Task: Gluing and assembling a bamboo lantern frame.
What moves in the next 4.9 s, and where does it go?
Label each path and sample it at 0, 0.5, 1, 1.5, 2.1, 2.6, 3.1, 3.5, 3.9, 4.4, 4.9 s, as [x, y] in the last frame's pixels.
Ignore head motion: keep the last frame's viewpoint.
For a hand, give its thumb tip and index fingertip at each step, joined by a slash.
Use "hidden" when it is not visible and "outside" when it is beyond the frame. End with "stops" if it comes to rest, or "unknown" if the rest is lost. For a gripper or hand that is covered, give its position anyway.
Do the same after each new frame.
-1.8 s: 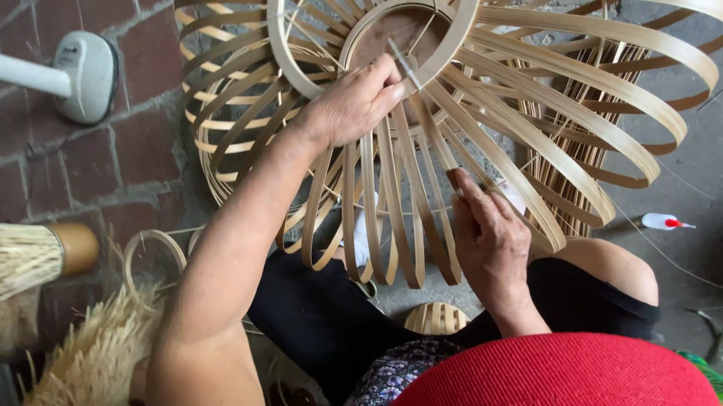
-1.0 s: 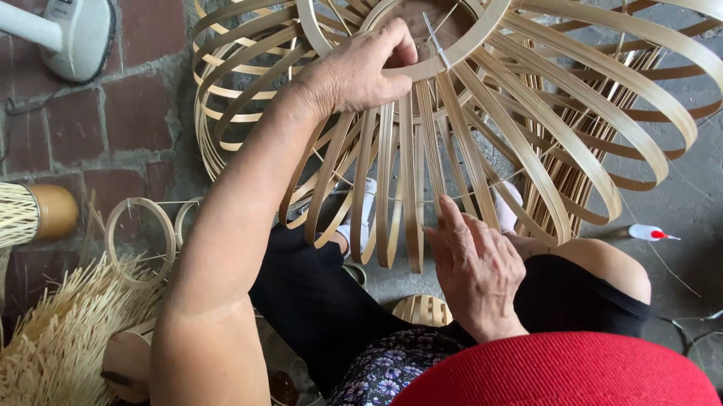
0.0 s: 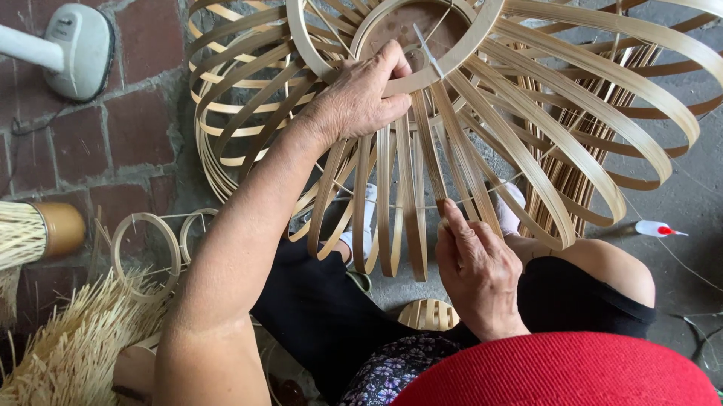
large round bamboo lantern frame: [416, 73] [412, 73] [411, 75] [414, 76] [389, 100] [389, 100] [389, 100] [389, 100] [389, 100] [404, 78] [410, 74]
left hand: [402, 100]/[400, 74] [400, 99]/[398, 77] [402, 100]/[400, 75] [402, 102]/[401, 78] [350, 48]/[367, 33] [218, 177]/[212, 172] [199, 192]/[186, 187] [189, 233]/[178, 228] [200, 208]/[186, 203] [397, 93]/[402, 69] [406, 103]/[410, 83]
right hand: [444, 231]/[449, 201] [435, 217]/[440, 182] [441, 218]/[442, 186] [445, 216]/[447, 184] [507, 250]/[517, 226] [590, 308]/[592, 308] [590, 252]/[626, 263] [603, 239]/[640, 244] [634, 268]/[679, 269] [455, 247]/[466, 217] [434, 212]/[443, 173]

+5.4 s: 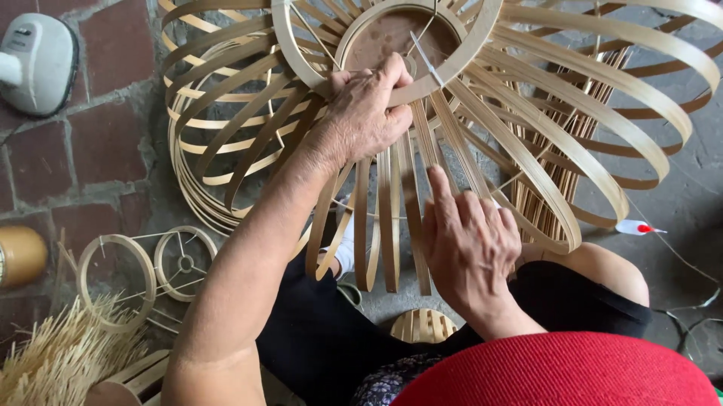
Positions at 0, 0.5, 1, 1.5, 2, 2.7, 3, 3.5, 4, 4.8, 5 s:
left hand: [401, 108]/[402, 85] [402, 113]/[403, 90] [404, 111]/[402, 90] [406, 109]/[402, 90] [406, 111]/[401, 90] [412, 113]/[404, 91] [409, 111]/[404, 86] [421, 121]/[405, 93] [410, 107]/[405, 94] [416, 114]/[403, 96] [412, 113]/[403, 95]
right hand: [430, 198]/[437, 161] [432, 193]/[432, 157] [435, 186]/[431, 152] [424, 174]/[434, 134] [426, 166]/[420, 117] [425, 169]/[421, 116] [431, 166]/[428, 116] [427, 170]/[425, 117] [423, 160]/[430, 115] [423, 158]/[423, 108] [424, 158]/[423, 106]

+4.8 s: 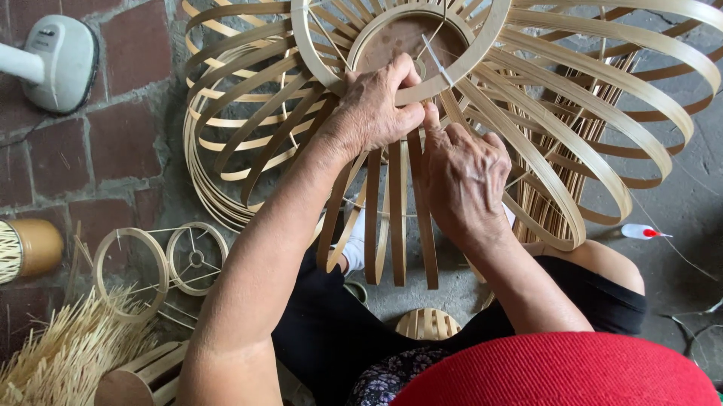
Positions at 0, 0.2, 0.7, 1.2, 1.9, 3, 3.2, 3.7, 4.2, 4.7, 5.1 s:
large round bamboo lantern frame: [416, 81] [416, 81] [416, 81] [417, 81] [416, 81] [406, 78] [403, 77] [397, 77] [371, 102] [389, 99] [414, 76]
left hand: [423, 108]/[411, 91] [419, 107]/[411, 90] [421, 108]/[410, 88] [420, 111]/[411, 92] [418, 108]/[410, 90] [417, 93]/[403, 75] [416, 91]/[405, 77] [406, 77]/[397, 69] [253, 155]/[254, 147] [285, 165]/[286, 158] [385, 78]/[389, 66]
right hand: [430, 150]/[431, 101] [431, 150]/[431, 99] [432, 148]/[431, 101] [427, 146]/[430, 97] [437, 146]/[430, 99] [437, 186]/[448, 156] [435, 182]/[442, 159] [466, 185]/[467, 163] [482, 268]/[485, 253] [467, 257]/[474, 244] [450, 233]/[459, 199]

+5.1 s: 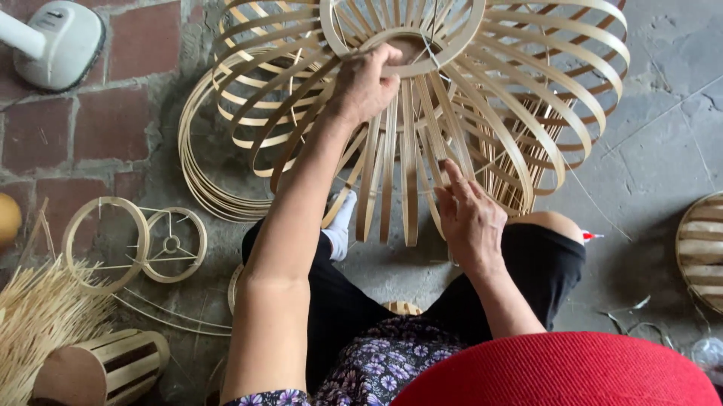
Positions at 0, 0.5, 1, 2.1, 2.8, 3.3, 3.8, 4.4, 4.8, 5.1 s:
large round bamboo lantern frame: [412, 73] [414, 73] [420, 75] [421, 77] [391, 87] stops
small glue bottle with red cap: [587, 236] [587, 236] [587, 236] [587, 236] [587, 236] [592, 253] outside [442, 87] [409, 66] [402, 61]
left hand: [389, 71]/[393, 63] [414, 81]/[407, 75] [417, 81]/[413, 76] [428, 75]/[426, 69] [214, 151]/[205, 142] [195, 180]/[185, 169] [212, 136]/[200, 126] [209, 132]/[199, 122] [213, 125]/[205, 117] [216, 122]/[207, 112]
right hand: [438, 190]/[448, 159] [440, 190]/[445, 164] [446, 190]/[452, 167] [494, 218]/[511, 191] [561, 256]/[586, 262] [562, 244]/[583, 250] outside [469, 101]/[484, 75] [444, 93]/[455, 64] [432, 87]/[446, 58]

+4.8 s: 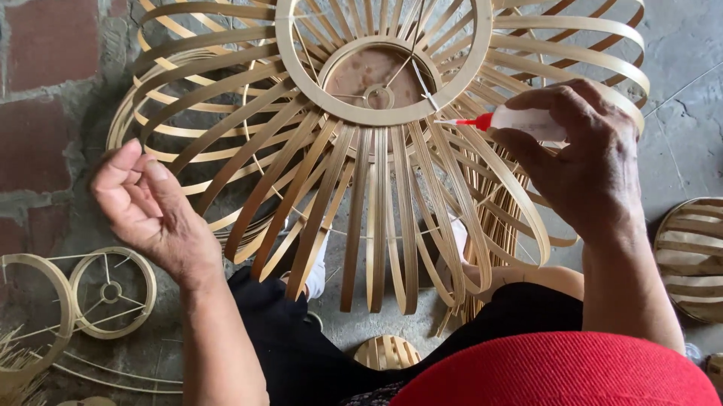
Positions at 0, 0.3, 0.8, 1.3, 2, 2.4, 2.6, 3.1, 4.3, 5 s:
small glue bottle with red cap: [522, 123] [506, 112] [489, 107] [481, 107] [462, 112] [471, 111] [523, 102] [517, 95] hidden [617, 277]
left hand: [153, 166]/[140, 154] [159, 164]/[144, 148] [167, 159]/[155, 149] [168, 160]/[158, 146] [171, 161]/[158, 145] [173, 158]/[162, 144] [175, 156]/[165, 144] [181, 153]/[172, 140] [197, 163]/[183, 147] [208, 138]/[203, 127]
right hand: [495, 139]/[516, 105] [482, 131]/[505, 96] [468, 137]/[488, 100] [469, 142]/[482, 108] [452, 151]/[463, 120] [462, 150]/[473, 121] [495, 137]/[522, 99] [483, 134]/[502, 100] unknown

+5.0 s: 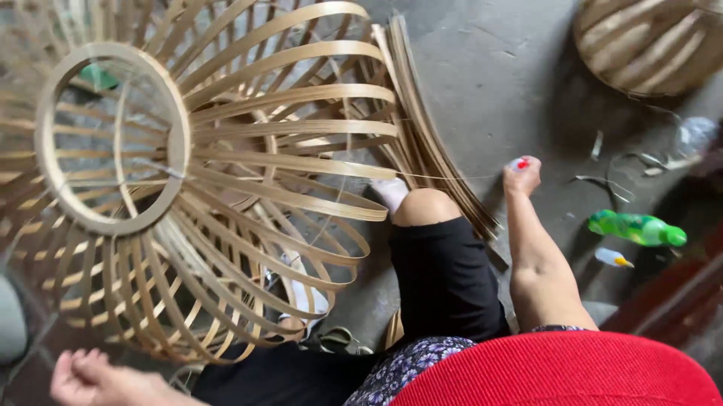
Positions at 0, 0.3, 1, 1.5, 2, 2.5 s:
large round bamboo lantern frame: [175, 158] [175, 158] [164, 148] [177, 125] [173, 139] [180, 122]
left hand: [76, 365]/[67, 360] [71, 380]/[61, 379] [181, 359]/[178, 354] [172, 365]/[169, 363] [223, 346]/[214, 341] [275, 298]/[272, 295]
right hand: [510, 165]/[524, 159] [498, 173]/[527, 158] [110, 188]/[121, 175] [111, 196]/[144, 187] [38, 111]/[75, 119] [63, 91]/[109, 86]

